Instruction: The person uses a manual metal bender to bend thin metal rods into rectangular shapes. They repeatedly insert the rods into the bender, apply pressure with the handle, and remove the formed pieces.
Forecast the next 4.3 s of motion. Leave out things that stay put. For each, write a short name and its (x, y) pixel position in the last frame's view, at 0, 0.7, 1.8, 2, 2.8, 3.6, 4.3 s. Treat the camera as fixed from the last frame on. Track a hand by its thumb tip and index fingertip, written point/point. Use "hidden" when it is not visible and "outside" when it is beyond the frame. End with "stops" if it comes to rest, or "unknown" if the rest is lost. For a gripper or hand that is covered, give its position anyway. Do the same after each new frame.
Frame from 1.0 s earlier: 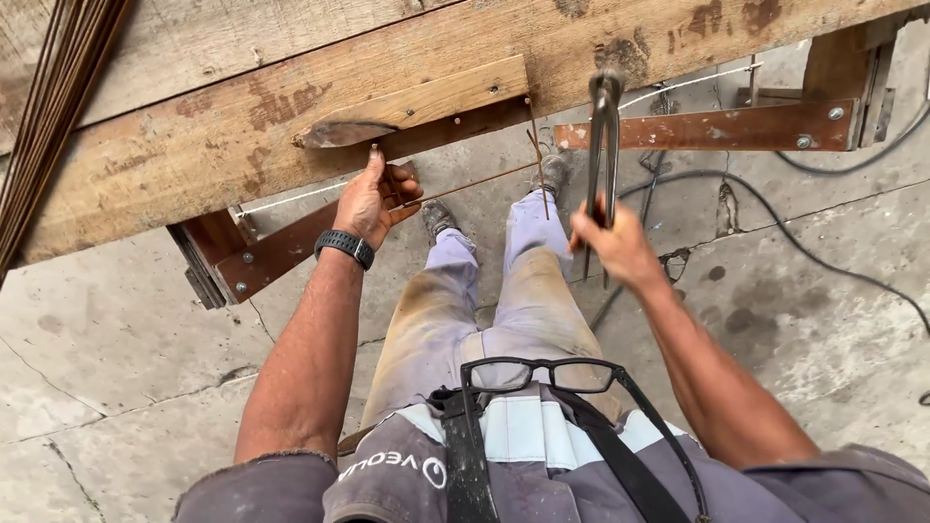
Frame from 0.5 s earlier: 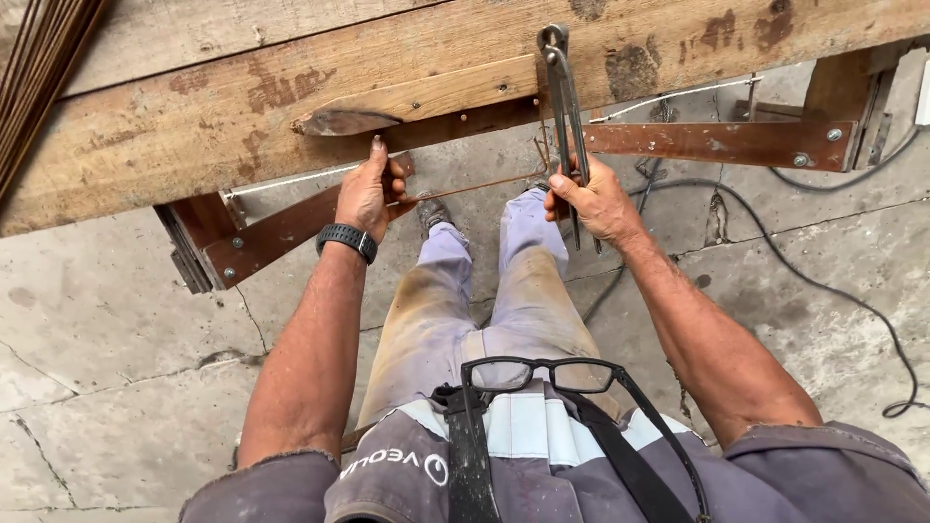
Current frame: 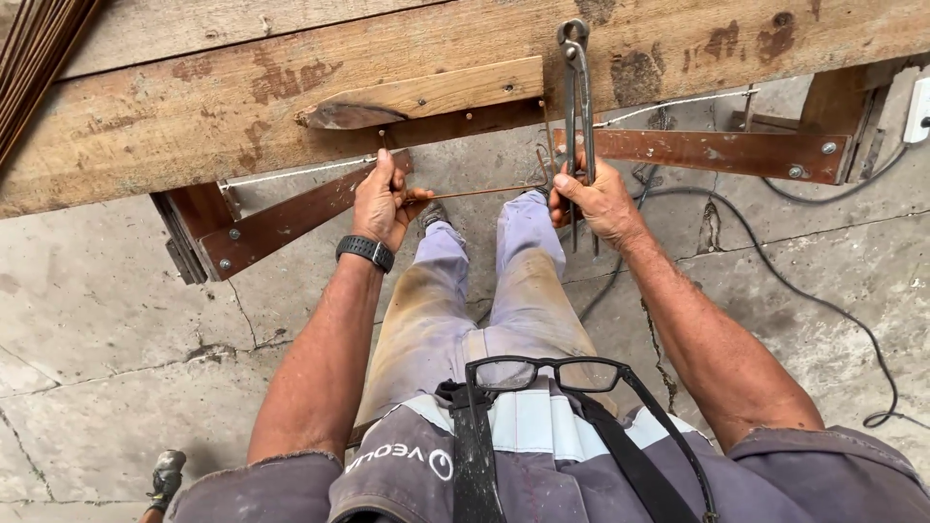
steel pincers: (577, 119) (564, 85) (562, 40) (588, 31) (632, 123) (538, 194) (590, 208)
thin metal rod bent into a rectangle: (474, 171) (491, 212) (511, 187) stops
left hand: (381, 148)/(400, 183) (449, 175)/(464, 177) (467, 127)/(476, 157) (467, 127)/(482, 149) (463, 129)/(480, 152) (467, 126)/(488, 153) (495, 255)/(495, 247)
right hand: (555, 174)/(560, 177) (581, 185)/(586, 173) (567, 95)/(585, 81) (588, 88)/(607, 81) (680, 136)/(652, 151) (504, 252)/(510, 250) (572, 252)/(568, 256)

